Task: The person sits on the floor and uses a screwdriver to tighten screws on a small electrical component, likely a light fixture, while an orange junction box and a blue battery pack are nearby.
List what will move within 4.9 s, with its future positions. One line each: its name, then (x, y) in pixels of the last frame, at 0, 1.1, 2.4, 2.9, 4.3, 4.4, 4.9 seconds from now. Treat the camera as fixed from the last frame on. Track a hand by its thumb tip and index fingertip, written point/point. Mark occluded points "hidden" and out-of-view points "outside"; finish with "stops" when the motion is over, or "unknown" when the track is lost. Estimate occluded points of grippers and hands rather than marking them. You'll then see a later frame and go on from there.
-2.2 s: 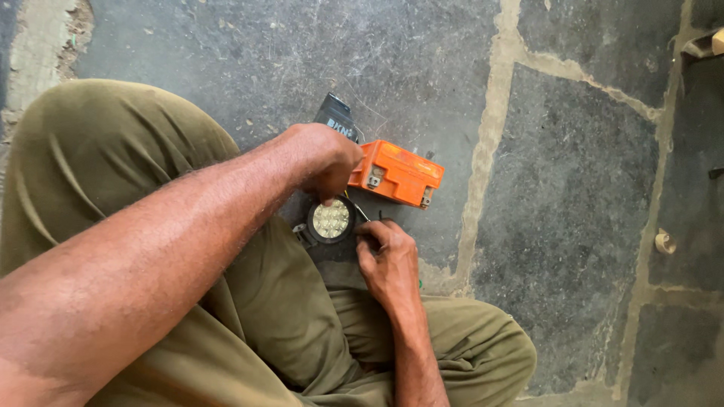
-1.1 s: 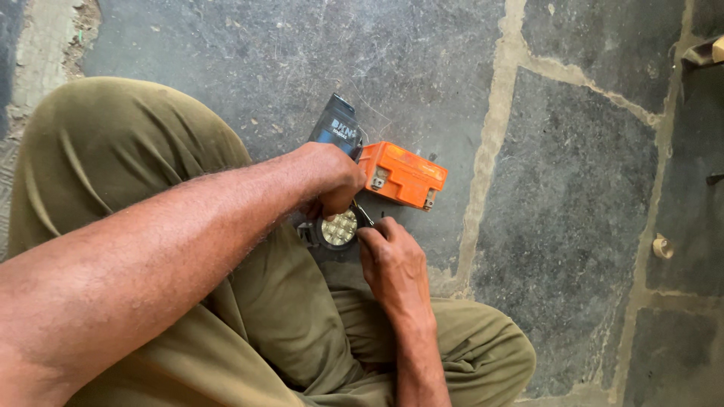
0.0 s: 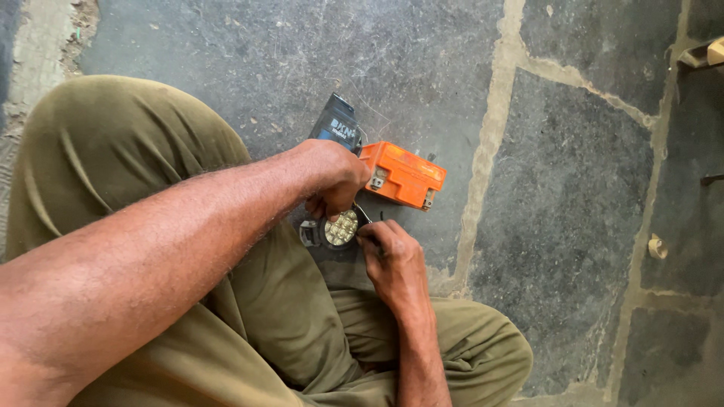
green and yellow screwdriver: (396, 252) (396, 252) (396, 252) (396, 252) (379, 273) stops
left hand: (327, 219)/(321, 211) (331, 225)/(323, 216) (335, 230)/(329, 220) (333, 227)/(324, 220) (336, 212)/(337, 195) stops
right hand: (362, 239)/(364, 232) (360, 238)/(365, 232) (358, 241)/(368, 226) (360, 244)/(366, 225) (384, 303)/(392, 275) stops

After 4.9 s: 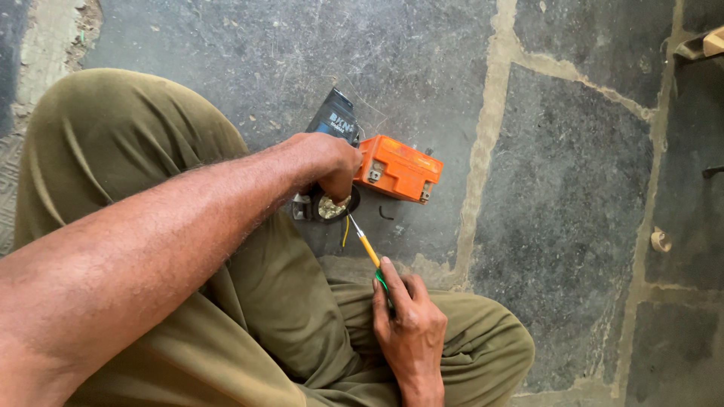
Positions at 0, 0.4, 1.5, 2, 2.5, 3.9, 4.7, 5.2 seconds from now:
green and yellow screwdriver: (374, 259) (376, 260) (408, 238) (426, 224) (426, 224) (434, 237) (422, 278) (398, 264)
right hand: (378, 284)/(386, 257) (379, 282)/(387, 257) (407, 256)/(416, 234) (350, 222)/(356, 216) (347, 211)/(351, 210) (383, 224)/(389, 218) (429, 284)/(451, 276) (411, 276)/(427, 272)

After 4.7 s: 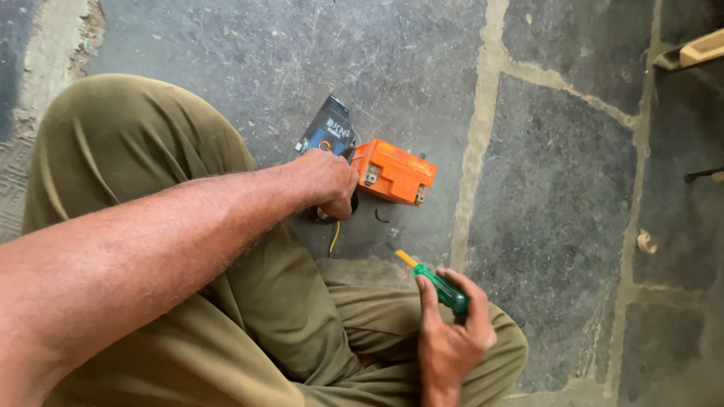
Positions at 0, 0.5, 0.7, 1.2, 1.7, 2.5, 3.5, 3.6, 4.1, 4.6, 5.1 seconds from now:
green and yellow screwdriver: (421, 271) (398, 258) (398, 257) (396, 257) (399, 255) (406, 252) (415, 252) (415, 251) (413, 251) (414, 255) (421, 252)
left hand: (334, 207)/(333, 195) (334, 211)/(335, 199) (335, 210)/(336, 195) (333, 211)/(336, 197) (337, 211)/(337, 195) (338, 231)/(337, 199) (349, 221)/(345, 189) (349, 220)/(346, 187) (348, 224)/(347, 188) stops
right hand: (427, 278)/(448, 271) (410, 272)/(425, 267) (411, 271)/(425, 267) (408, 271)/(423, 266) (410, 267)/(424, 263) (423, 259)/(431, 258) (432, 259)/(438, 260) (432, 259)/(438, 260) (423, 261)/(429, 260) (425, 263)/(430, 261) (432, 265)/(440, 259)

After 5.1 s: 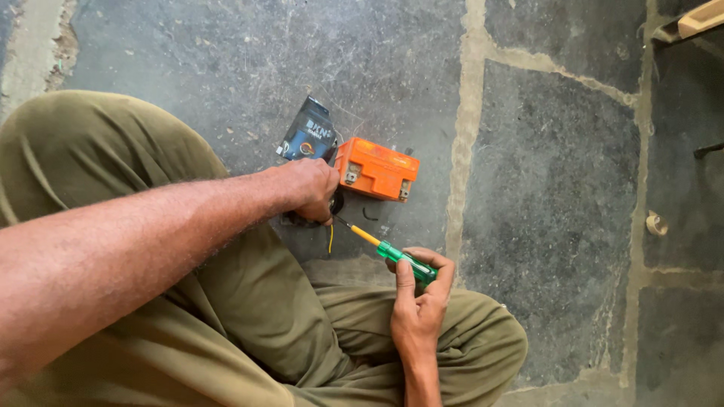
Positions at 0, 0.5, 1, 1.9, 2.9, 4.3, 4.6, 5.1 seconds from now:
green and yellow screwdriver: (385, 249) (385, 249) (376, 256) (368, 264) (379, 259) (366, 262) (364, 265) (373, 256)
right hand: (404, 261)/(414, 254) (403, 262)/(413, 254) (389, 264)/(397, 260) (376, 282)/(385, 270) (389, 273)/(407, 266) (365, 275)/(377, 267) (363, 277)/(376, 266) (378, 262)/(382, 264)

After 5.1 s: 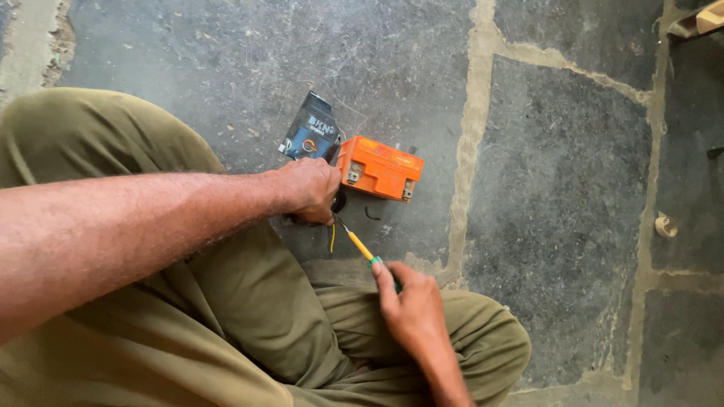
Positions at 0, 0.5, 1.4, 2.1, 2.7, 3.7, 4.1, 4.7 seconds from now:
right hand: (377, 267)/(382, 269) (370, 261)/(385, 258) (374, 260)/(390, 251) (370, 263)/(385, 255) (366, 264)/(387, 258) (361, 264)/(381, 252) (372, 247)/(369, 262) (366, 250)/(369, 267)

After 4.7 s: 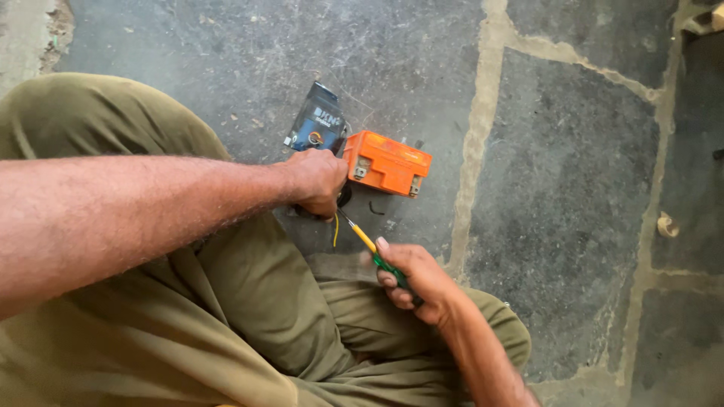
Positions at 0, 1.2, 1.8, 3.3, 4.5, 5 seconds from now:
round black LED lamp: (336, 199) (334, 194) (326, 205) (300, 216) hidden hidden
green and yellow screwdriver: (377, 253) (362, 247) (355, 260) (371, 254) (343, 263) (362, 252)
left hand: (327, 220)/(327, 189) (325, 216)/(323, 187) (323, 227)/(326, 187) (294, 221)/(299, 191) unknown
right hand: (372, 249)/(374, 266) (363, 246)/(368, 254) (348, 274)/(360, 265) (375, 268)/(391, 255) (353, 282)/(377, 283) (383, 268)/(398, 258)

